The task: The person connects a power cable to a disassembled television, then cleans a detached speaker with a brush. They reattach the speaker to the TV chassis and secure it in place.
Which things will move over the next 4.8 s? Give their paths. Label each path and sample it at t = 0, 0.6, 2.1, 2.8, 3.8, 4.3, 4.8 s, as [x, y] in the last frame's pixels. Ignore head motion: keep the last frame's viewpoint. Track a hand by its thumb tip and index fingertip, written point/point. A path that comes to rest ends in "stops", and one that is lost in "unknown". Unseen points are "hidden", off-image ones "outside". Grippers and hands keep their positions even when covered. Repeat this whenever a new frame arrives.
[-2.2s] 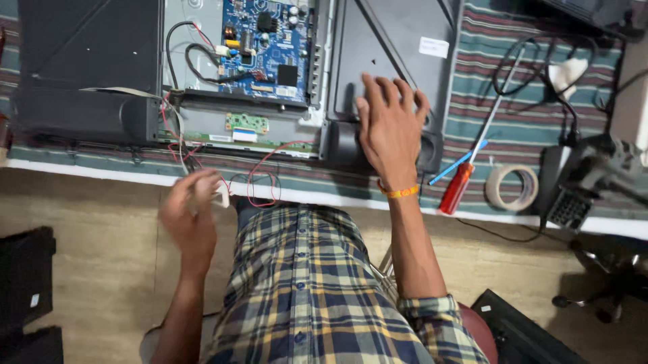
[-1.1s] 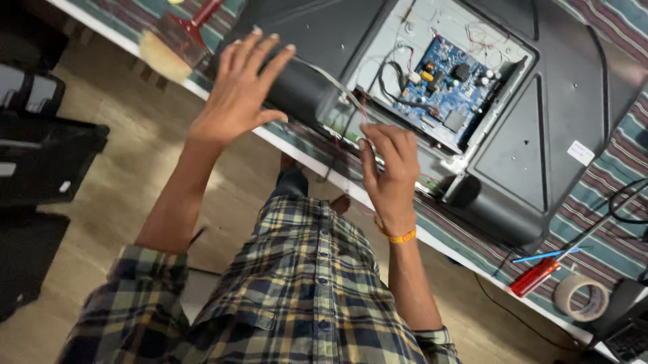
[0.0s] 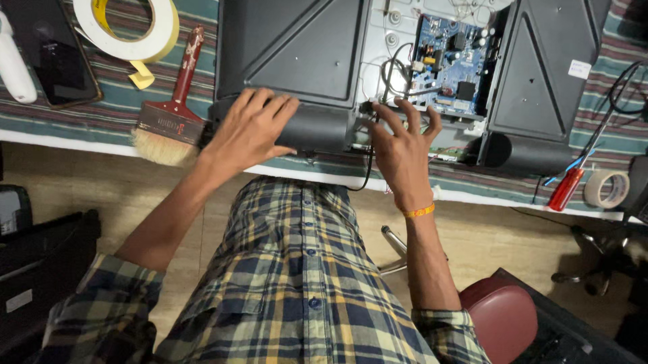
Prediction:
left hand: [291, 154]/[294, 99] [290, 147]/[298, 93] [224, 117]/[217, 103] [236, 125]/[219, 111] [234, 117]/[218, 96] [240, 117]/[218, 98] [246, 119]/[222, 108]
right hand: [374, 132]/[370, 128] [365, 120]/[364, 111] [318, 149]/[303, 92] [317, 149]/[298, 94] [303, 153]/[303, 93] [302, 150]/[306, 91] [303, 158]/[307, 99]

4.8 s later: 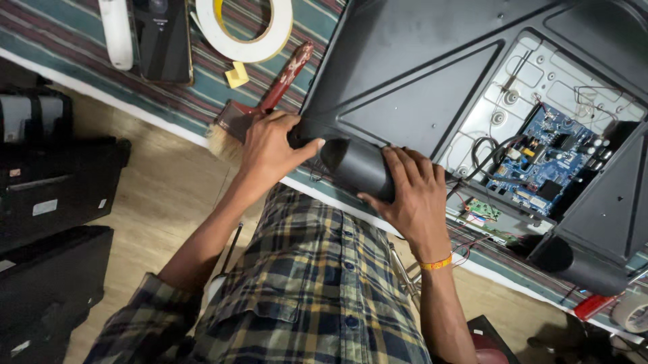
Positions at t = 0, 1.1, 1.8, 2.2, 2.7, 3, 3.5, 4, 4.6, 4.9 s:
black plastic speaker housing: [362, 168] [360, 230] [354, 250] [352, 255] [355, 259] [366, 255] [373, 258] [373, 253] [356, 245] [349, 234]
left hand: [319, 143]/[299, 123] [316, 187]/[323, 196] [322, 232]/[319, 232] [327, 240]/[323, 236] [329, 235]/[329, 220] [334, 250]/[353, 228] [334, 275]/[352, 235] [335, 257]/[353, 230] [321, 244]/[341, 218] [316, 230]/[338, 207]
right hand: [362, 199]/[388, 148] [379, 244]/[379, 248] [375, 264]/[375, 273] [374, 264]/[375, 275] [383, 272]/[383, 281] [392, 259]/[399, 273] [393, 254]/[401, 273] [393, 256]/[395, 268] [394, 240]/[418, 244] [390, 246]/[436, 220]

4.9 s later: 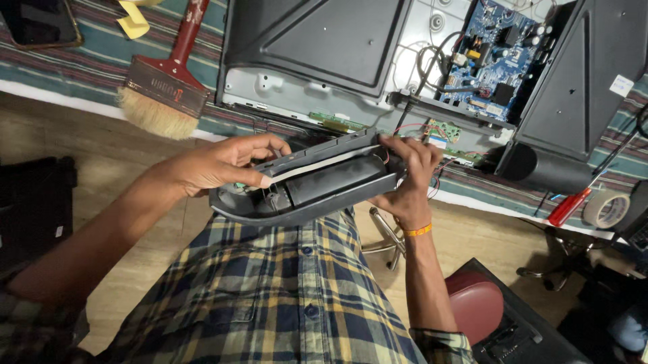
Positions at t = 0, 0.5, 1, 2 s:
black plastic speaker housing: [307, 183] [306, 166] [303, 129] [309, 95]
left hand: [269, 185]/[290, 157] [263, 173]/[284, 144] [211, 97]/[228, 83] [244, 77]/[225, 70]
right hand: [355, 189]/[393, 147] [351, 182]/[396, 121] [354, 157]/[378, 135] [359, 115]/[385, 130]

